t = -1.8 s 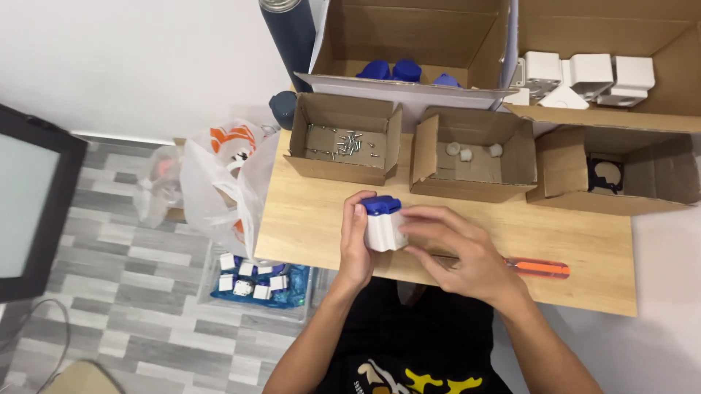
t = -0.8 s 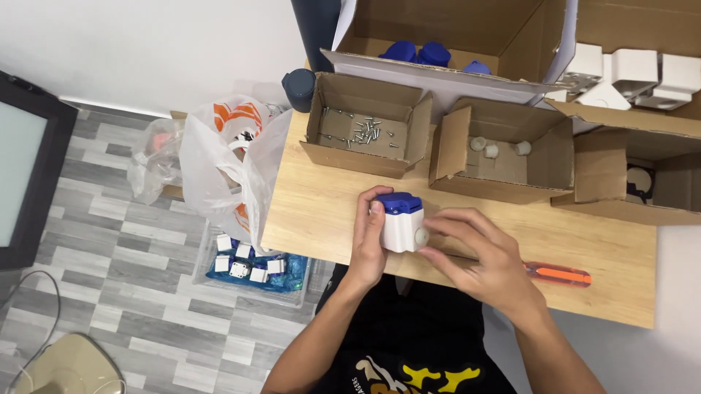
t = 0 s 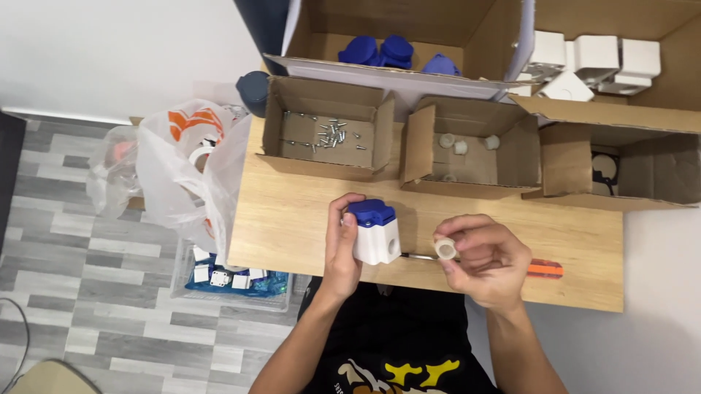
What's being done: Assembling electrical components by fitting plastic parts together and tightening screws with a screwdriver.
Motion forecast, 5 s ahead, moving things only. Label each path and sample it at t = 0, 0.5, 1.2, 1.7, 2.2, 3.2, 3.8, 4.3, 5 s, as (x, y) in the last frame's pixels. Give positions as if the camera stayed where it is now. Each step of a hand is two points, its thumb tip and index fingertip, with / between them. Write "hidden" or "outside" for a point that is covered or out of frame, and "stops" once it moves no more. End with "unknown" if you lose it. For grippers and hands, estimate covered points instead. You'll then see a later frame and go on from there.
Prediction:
blue and white socket assembly: (375, 231) (376, 232) (377, 234) (378, 234) (379, 235) (392, 232) (365, 220) (373, 218) (378, 222)
small white threaded plug: (445, 248) (469, 252) (469, 258) (465, 228) (466, 237) (504, 151) (471, 156) stops
orange-handled screwdriver: (531, 267) (531, 267) (531, 267) (531, 267) (531, 267) (531, 267) (531, 267) (521, 272) (479, 288)
left hand: (346, 216)/(362, 198) (346, 217)/(360, 200) (348, 218)/(361, 202) (350, 219)/(361, 203) (352, 221)/(362, 203) (385, 237)/(375, 200) (382, 232)/(380, 208) (397, 232)/(385, 203) (401, 237)/(391, 207)
right hand: (438, 262)/(458, 246) (456, 260)/(477, 242) (460, 270)/(482, 252) (466, 242)/(476, 225) (464, 248)/(481, 225) (513, 176)/(537, 151) (499, 277)/(513, 253) (521, 298)/(527, 279) (483, 317)/(478, 295)

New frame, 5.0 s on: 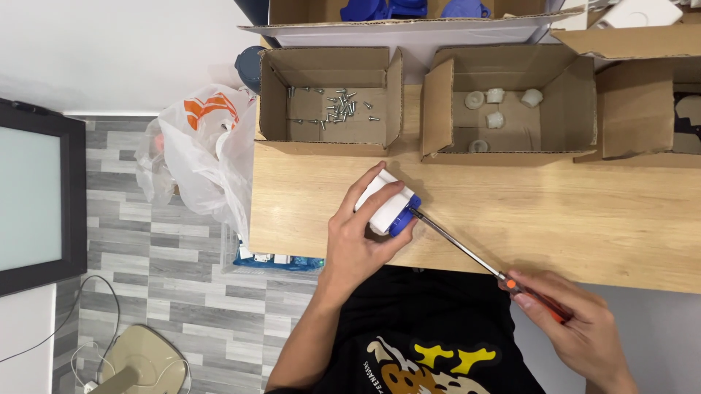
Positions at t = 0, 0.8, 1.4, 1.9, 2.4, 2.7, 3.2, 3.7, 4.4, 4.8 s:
orange-handled screwdriver: (504, 279) (506, 280) (494, 283) (506, 276) (515, 275) (507, 278) (517, 273) (520, 276) (521, 274) (517, 271)
right hand: (519, 302)/(512, 277) (529, 302)/(515, 273) (503, 304)/(503, 288) (551, 295)/(526, 278) (523, 306)/(537, 290) (542, 299)/(528, 284) (531, 305)/(552, 286) (541, 304)/(562, 282) (537, 301)/(561, 288) (562, 292)/(554, 280)

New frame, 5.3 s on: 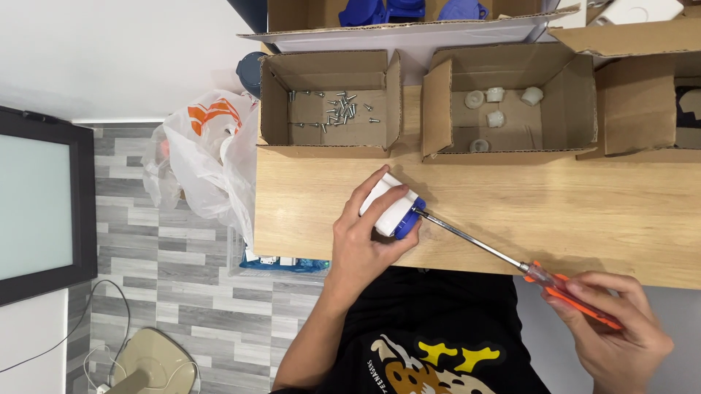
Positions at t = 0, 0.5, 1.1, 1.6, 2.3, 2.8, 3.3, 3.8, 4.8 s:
blue and white socket assembly: (393, 207) (393, 207) (393, 207) (393, 207) (393, 207) (394, 207) (394, 208) (394, 214) (380, 242)
orange-handled screwdriver: (526, 268) (521, 269) (528, 267) (525, 266) (520, 269) (524, 269) (526, 266) (523, 271) (503, 279)
left hand: (418, 219)/(405, 190) (418, 219)/(405, 190) (418, 219)/(406, 190) (418, 220)/(405, 192) (418, 219)/(405, 191) (418, 219)/(406, 191) (417, 219)/(405, 191) (422, 228)/(408, 195) (402, 272)/(421, 256)
right hand: (550, 297)/(573, 284) (575, 294)/(576, 264) (552, 294)/(568, 298) (564, 292)/(567, 272) (572, 291)/(560, 271) (553, 309)/(568, 295) (564, 299)/(570, 283) (573, 298)/(563, 281) (531, 312)/(538, 302)

